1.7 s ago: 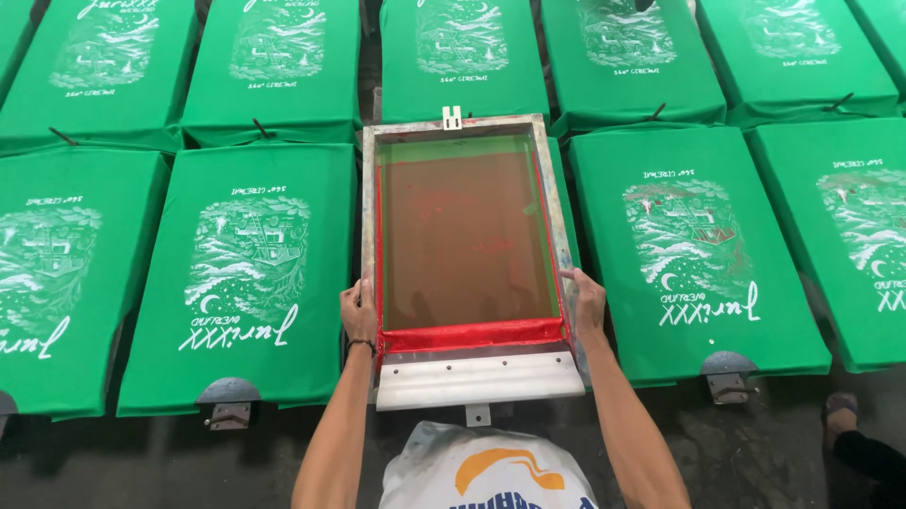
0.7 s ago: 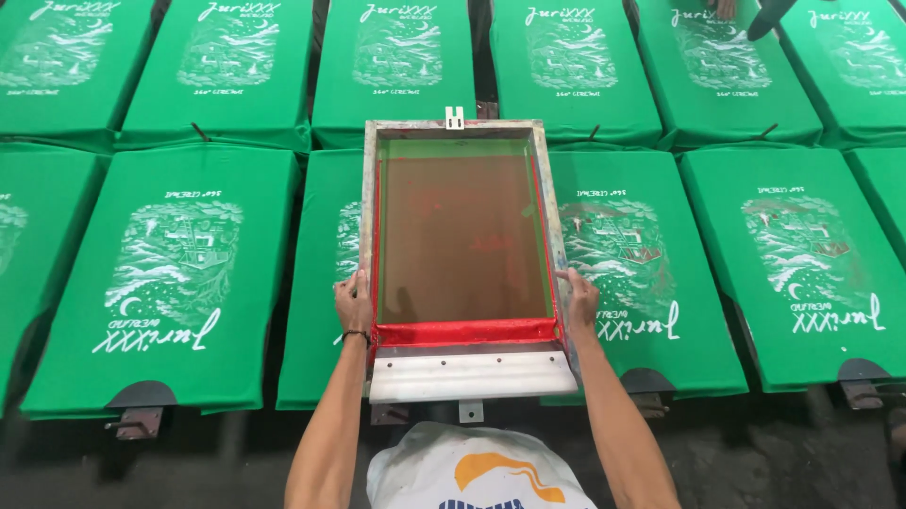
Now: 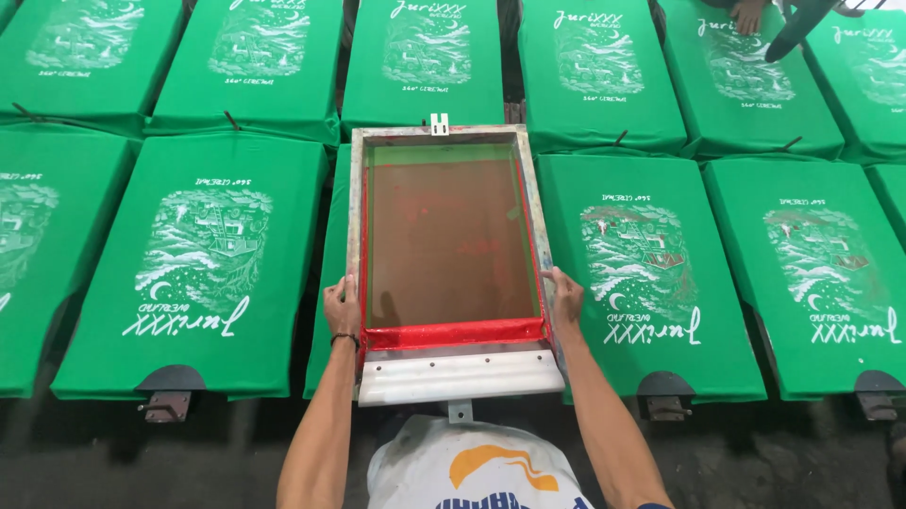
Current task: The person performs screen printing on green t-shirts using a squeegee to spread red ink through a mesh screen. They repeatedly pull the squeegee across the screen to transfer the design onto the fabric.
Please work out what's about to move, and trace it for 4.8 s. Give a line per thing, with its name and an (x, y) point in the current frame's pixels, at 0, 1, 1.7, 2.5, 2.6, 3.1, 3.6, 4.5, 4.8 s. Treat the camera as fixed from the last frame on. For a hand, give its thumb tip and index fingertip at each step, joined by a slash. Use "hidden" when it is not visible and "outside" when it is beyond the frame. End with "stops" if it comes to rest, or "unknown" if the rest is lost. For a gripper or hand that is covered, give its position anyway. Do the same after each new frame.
silver-handled squeegee: (460, 375) (452, 385) (451, 387) (455, 388) (457, 386) (462, 382) (458, 377) (450, 367) (448, 362)
left hand: (350, 275)/(344, 276) (353, 281)/(347, 281) (354, 285)/(348, 286) (363, 290)/(355, 288) (364, 288)/(356, 287) (367, 286)/(360, 285) (373, 276)/(361, 269) (407, 353)/(395, 357) (400, 373)/(391, 359)
right hand: (555, 265)/(542, 267) (549, 283)/(537, 286) (544, 287)/(533, 289) (542, 292)/(532, 293) (543, 291)/(533, 292) (545, 286)/(535, 288) (534, 285)/(532, 285) (495, 389)/(489, 362) (502, 368)/(506, 358)

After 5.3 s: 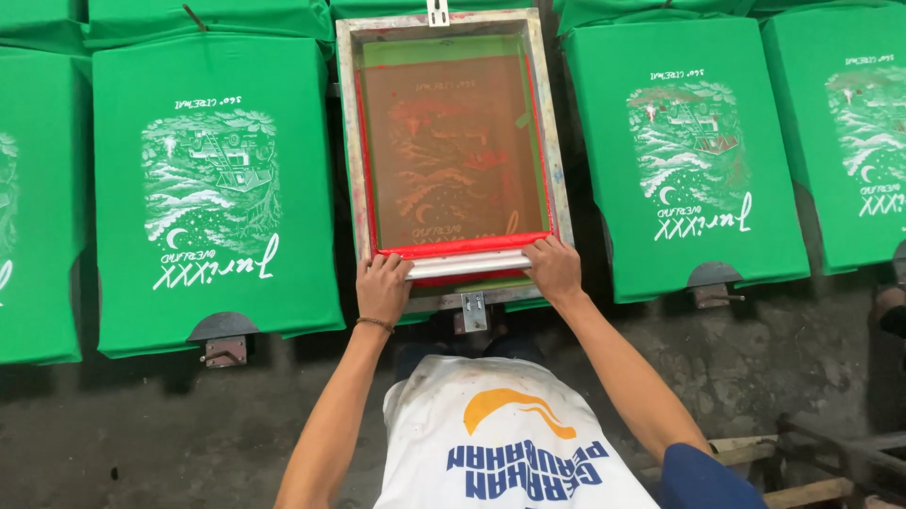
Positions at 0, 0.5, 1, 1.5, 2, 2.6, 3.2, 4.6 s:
silver-handled squeegee: (467, 264) (453, 243) outside outside (442, 1) (452, 151) (452, 186) (453, 12)
left hand: (412, 277)/(409, 270) (400, 251)/(392, 247) outside outside (393, 3)/outside (400, 156)/(390, 150) (398, 189)/(388, 184) (406, 5)/(399, 4)
right hand: (524, 265)/(528, 256) (510, 243)/(514, 233) outside outside outside (500, 156)/(505, 144) (504, 188)/(512, 179) (494, 12)/(502, 6)

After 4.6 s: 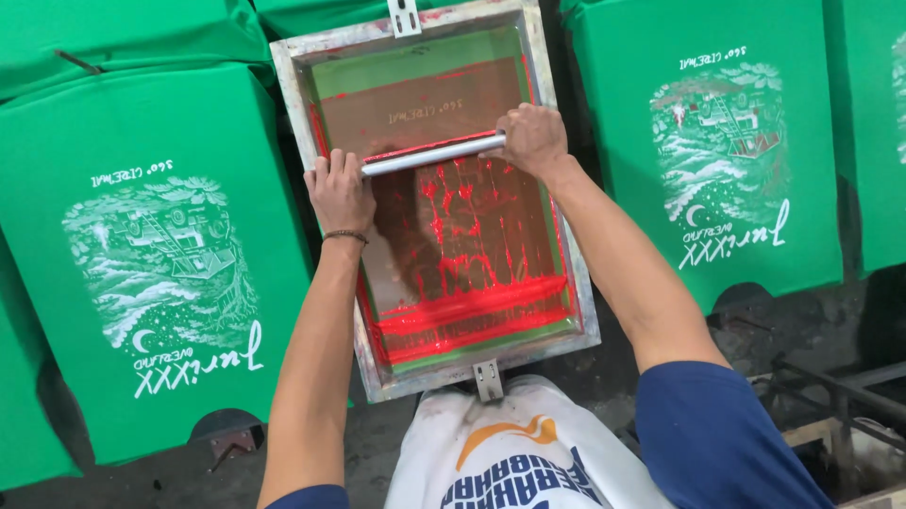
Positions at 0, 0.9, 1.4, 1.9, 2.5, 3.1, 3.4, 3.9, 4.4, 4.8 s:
metal-framed mesh printing screen: (440, 198) (440, 198) (440, 198) (440, 198) (440, 198) (440, 198) (481, 394) (487, 410) (498, 457) outside
silver-handled squeegee: (433, 154) (461, 372) (472, 451) (479, 501) outside outside outside outside outside outside
left hand: (365, 167)/(354, 174) (395, 403)/(389, 413) (408, 487)/(403, 495) outside outside (385, 501)/(349, 482) (370, 453)/(340, 431) (363, 441)/(341, 417) (361, 484)/(339, 454) outside/(336, 503)
right hand: (494, 150)/(504, 142) (522, 371)/(532, 362) (532, 447)/(540, 446) (546, 496)/(549, 495) outside (583, 454)/(598, 433) (609, 424)/(615, 402) (663, 458)/(638, 436) (672, 499)/(645, 476) outside

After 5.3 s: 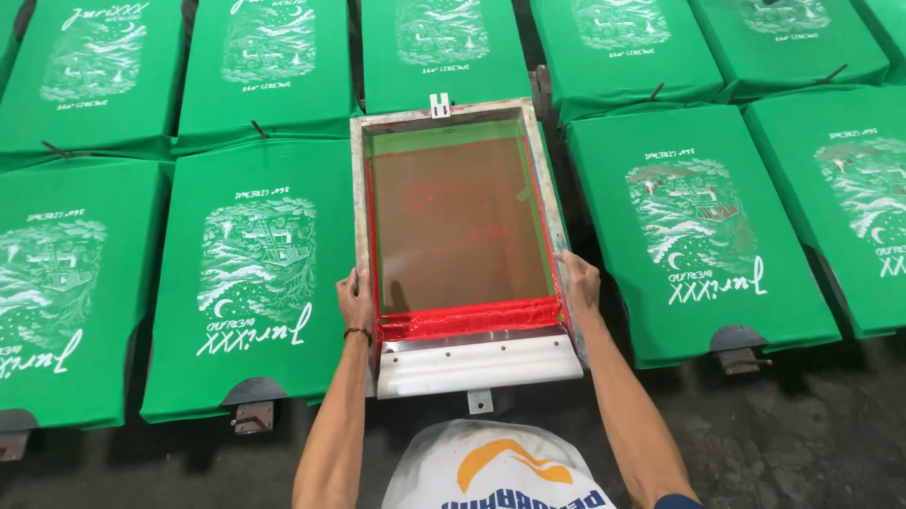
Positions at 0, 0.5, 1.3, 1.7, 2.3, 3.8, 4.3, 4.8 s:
metal-framed mesh printing screen: (459, 240) (448, 237) (448, 241) (447, 243) (442, 233) stops
silver-handled squeegee: (477, 363) (461, 360) (463, 361) (462, 357) (447, 337) (447, 328) (448, 331) (460, 339)
left hand: (365, 270)/(354, 268) (343, 268)/(334, 267) (350, 270)/(338, 269) (350, 268)/(340, 267) (343, 251)/(334, 252) (350, 244)/(342, 249) (358, 243)/(344, 240) (380, 274)/(368, 262)
right hand: (565, 247)/(554, 251) (540, 236)/(531, 242) (545, 241)/(535, 246) (538, 240)/(530, 247) (521, 225)/(513, 232) (511, 228)/(505, 231) (515, 232)/(519, 234) (522, 254)/(524, 250)

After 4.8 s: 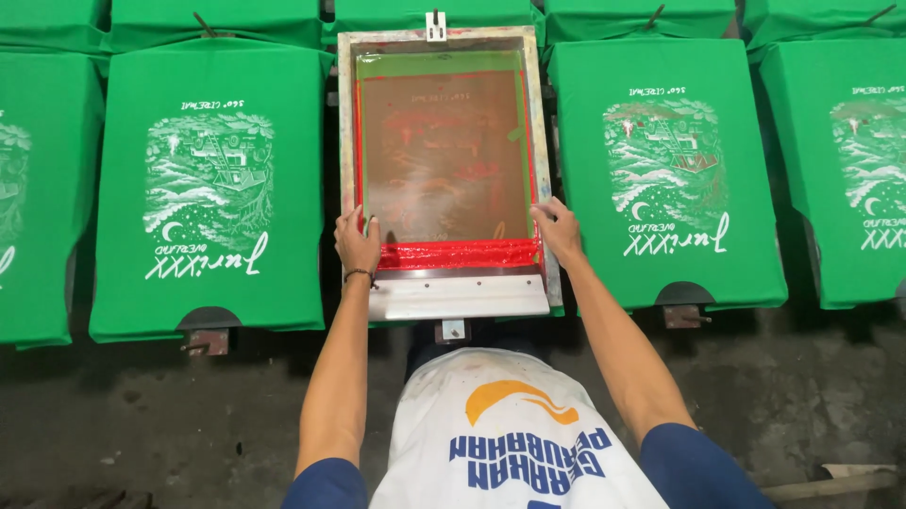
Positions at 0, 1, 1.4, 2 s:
silver-handled squeegee: (457, 296) (433, 311) (426, 306) (420, 276)
left hand: (374, 220)/(361, 206) (366, 325)/(361, 318) (353, 317)/(351, 314) (336, 284)/(342, 279)
right hand: (532, 210)/(534, 205) (491, 320)/(500, 312) (491, 320)/(495, 309) (481, 283)/(483, 271)

